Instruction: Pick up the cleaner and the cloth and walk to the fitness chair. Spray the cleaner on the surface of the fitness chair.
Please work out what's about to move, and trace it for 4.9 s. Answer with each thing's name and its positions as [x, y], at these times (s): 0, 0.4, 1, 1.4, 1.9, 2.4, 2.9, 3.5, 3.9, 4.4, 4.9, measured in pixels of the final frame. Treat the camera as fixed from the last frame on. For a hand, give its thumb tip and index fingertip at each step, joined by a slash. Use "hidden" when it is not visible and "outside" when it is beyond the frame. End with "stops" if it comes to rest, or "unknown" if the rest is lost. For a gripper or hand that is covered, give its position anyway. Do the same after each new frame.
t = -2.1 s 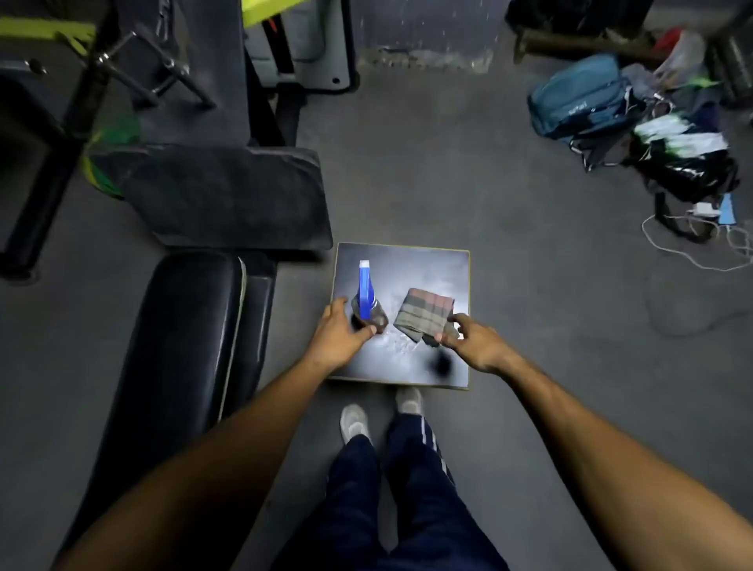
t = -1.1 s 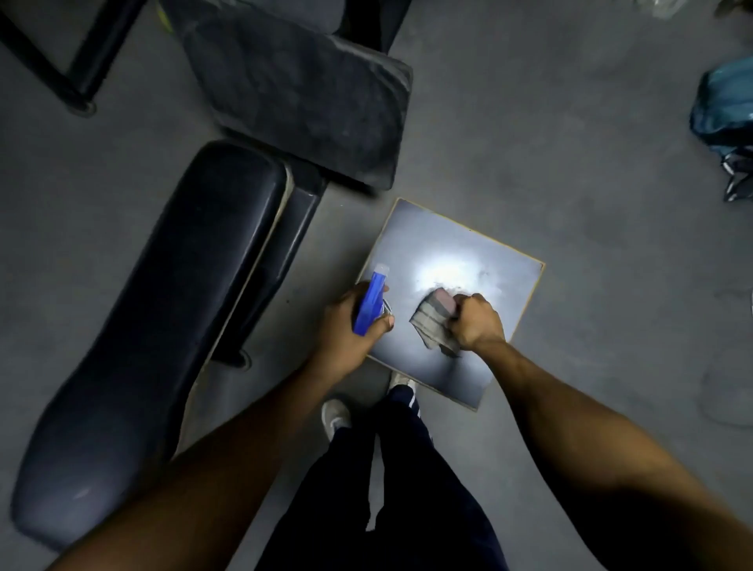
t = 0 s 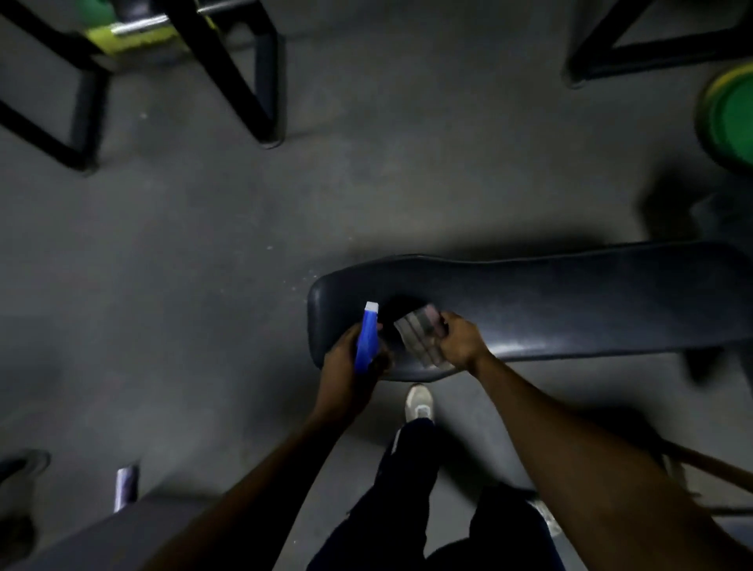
spray bottle with blue trigger head: [369, 346] [322, 352] [445, 324] [673, 405] outside outside [723, 351] [736, 363] [725, 379] [676, 360] [680, 397]
folded plaid cloth: [421, 336] [379, 327] [374, 323] stops
left hand: [387, 357]/[378, 351] [342, 357]/[336, 357] [466, 341]/[457, 328] [720, 432]/[652, 366] outside outside/[744, 308] [669, 323]/[688, 275] [665, 323]/[689, 274] [667, 324]/[689, 274] [645, 321]/[660, 272] [609, 336]/[612, 287]
right hand: [432, 328]/[436, 332] [378, 307]/[390, 308] [445, 370]/[449, 305] [657, 396]/[689, 351] outside outside [731, 327]/[728, 325] [744, 343]/[742, 343] [726, 361]/[730, 355] [672, 343]/[681, 338] [678, 375]/[686, 370]

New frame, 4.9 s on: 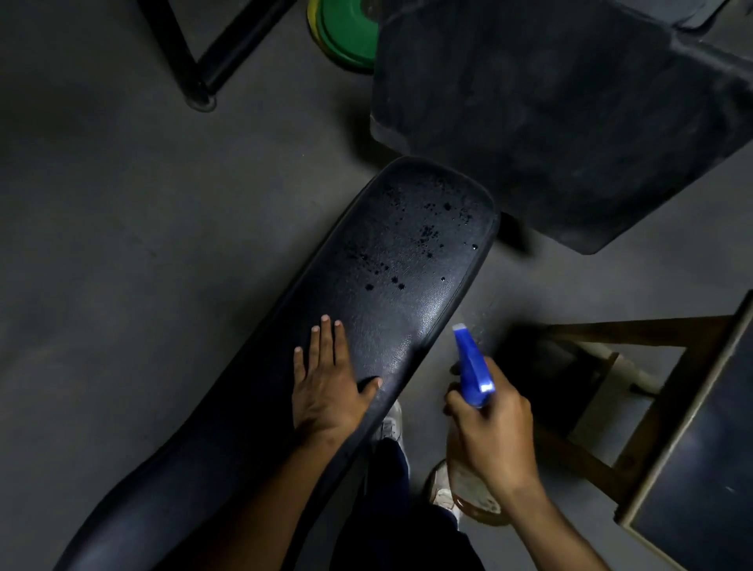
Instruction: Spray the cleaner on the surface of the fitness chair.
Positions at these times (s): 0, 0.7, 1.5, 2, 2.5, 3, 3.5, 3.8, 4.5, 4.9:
spray bottle with blue trigger head: [475, 426] [474, 501] [447, 495] [421, 523] [384, 488] [331, 563] outside [133, 569] [169, 527] [172, 528]
left hand: [381, 374]/[333, 320] [366, 435]/[313, 380] [362, 444]/[314, 386] [334, 453]/[283, 400] [335, 454]/[284, 401] [291, 508]/[233, 461] outside/[102, 567] outside outside outside
right hand: [452, 396]/[456, 375] [442, 473]/[440, 446] [416, 462]/[416, 441] [394, 496]/[396, 467] [428, 513]/[427, 495] [301, 543]/[297, 513] [100, 557]/[104, 521] [103, 561]/[106, 504] outside/[198, 472] [310, 567]/[319, 497]

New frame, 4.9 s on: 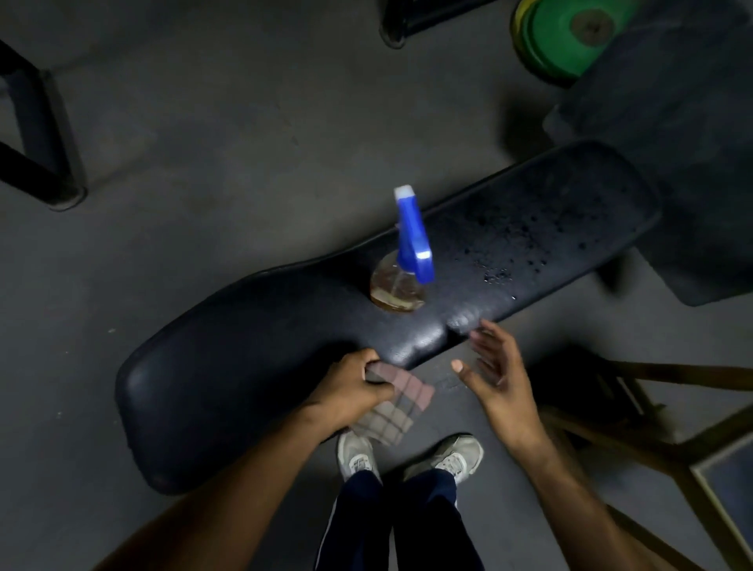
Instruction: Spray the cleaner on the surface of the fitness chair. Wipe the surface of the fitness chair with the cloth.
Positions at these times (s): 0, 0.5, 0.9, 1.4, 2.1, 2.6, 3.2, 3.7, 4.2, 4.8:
folded plaid cloth: [389, 403] [523, 357] [606, 286] [613, 214] [616, 229] [579, 191] [562, 175] [563, 183] [613, 227] [571, 258]
left hand: [394, 391]/[387, 379] [541, 332]/[540, 328] [620, 258]/[620, 254] [611, 161]/[596, 141] [572, 173]/[547, 139] [566, 173]/[546, 141] [551, 170]/[535, 145] [547, 156]/[529, 151] [540, 173]/[508, 162] [512, 199]/[475, 185]
right hand: [449, 367]/[474, 324] [557, 355]/[554, 346] [665, 274]/[648, 275] [628, 210]/[663, 178] [615, 218]/[624, 195] [580, 186]/[579, 163] [557, 169]/[554, 147] [553, 173]/[555, 152] [612, 222]/[608, 199] [586, 268]/[568, 244]

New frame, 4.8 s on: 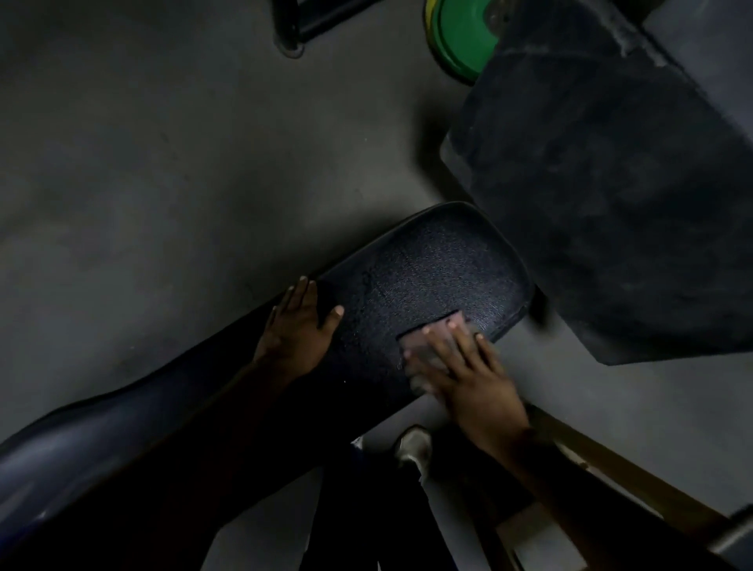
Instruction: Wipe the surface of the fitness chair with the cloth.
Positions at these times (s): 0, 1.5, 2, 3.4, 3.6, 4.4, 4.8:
folded plaid cloth: [438, 350] [374, 290] [332, 383] [383, 388] [356, 355] [253, 390] [253, 416]
left hand: [338, 306]/[308, 281] [306, 367]/[280, 339] [300, 440]/[278, 403] [280, 526]/[260, 466] [276, 533]/[258, 468] [261, 535]/[233, 483] [266, 529]/[234, 483]
right hand: [431, 385]/[415, 351] [362, 309]/[355, 278] [348, 413]/[314, 386] [381, 402]/[370, 365] [343, 355]/[344, 321] [267, 394]/[241, 365] [264, 427]/[236, 399]

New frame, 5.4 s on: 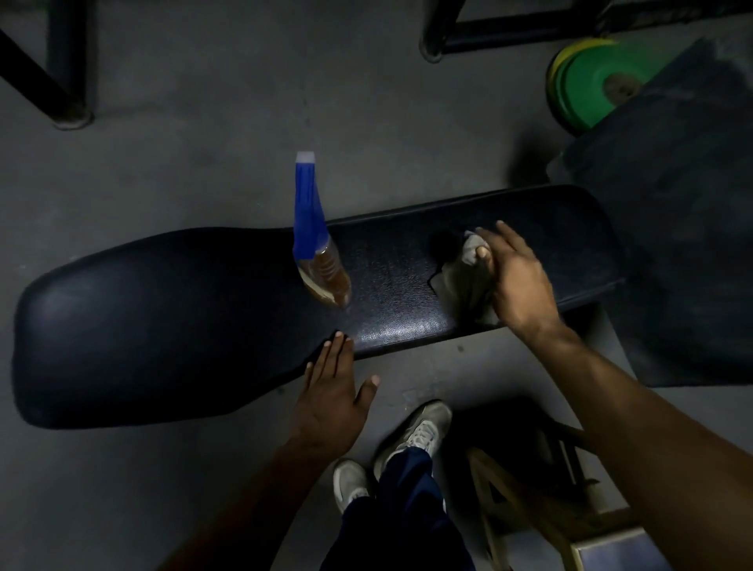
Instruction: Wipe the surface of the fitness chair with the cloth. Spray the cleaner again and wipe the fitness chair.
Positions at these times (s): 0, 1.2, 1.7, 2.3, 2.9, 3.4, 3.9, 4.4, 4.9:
spray bottle with blue trigger head: [316, 253] [317, 251] [414, 395] [416, 432] [396, 457] [422, 411] [346, 428] [311, 414] [300, 457]
left hand: [374, 377]/[346, 335] [289, 372]/[263, 333] [285, 380]/[257, 343] [293, 384]/[259, 342] [296, 379]/[259, 343] [297, 376]/[260, 342] [242, 376]/[209, 344] [218, 391]/[181, 356] [217, 397]/[180, 356]
right hand: [481, 250]/[479, 230] [274, 228]/[299, 210] [375, 360]/[383, 348] [375, 395]/[393, 404] [344, 438]/[367, 441] [377, 382]/[390, 389] [284, 409]/[311, 407] [254, 385]/[273, 391] [232, 439]/[259, 437]

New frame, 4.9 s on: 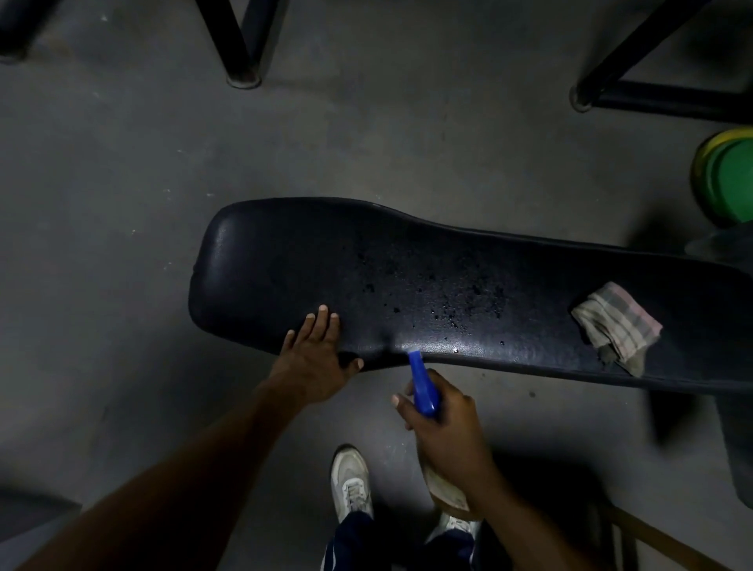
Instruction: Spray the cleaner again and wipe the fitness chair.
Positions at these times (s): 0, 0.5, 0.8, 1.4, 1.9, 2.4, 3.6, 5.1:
spray bottle with blue trigger head: [438, 438] [453, 463] [414, 434] [378, 348] [348, 391] [365, 420] [315, 335] [662, 240]
left hand: [361, 356]/[333, 308] [357, 354]/[330, 311] [318, 350]/[285, 309] [304, 359]/[269, 307] [302, 367]/[268, 307] [297, 361]/[260, 308] [255, 334]/[210, 293] [514, 313]/[486, 258]
right hand: [395, 398]/[412, 405] [411, 436]/[432, 435] [372, 412]/[387, 410] [334, 318]/[354, 323] [303, 367]/[324, 366] [320, 399]/[339, 394] [271, 305]/[286, 305] [638, 213]/[658, 192]

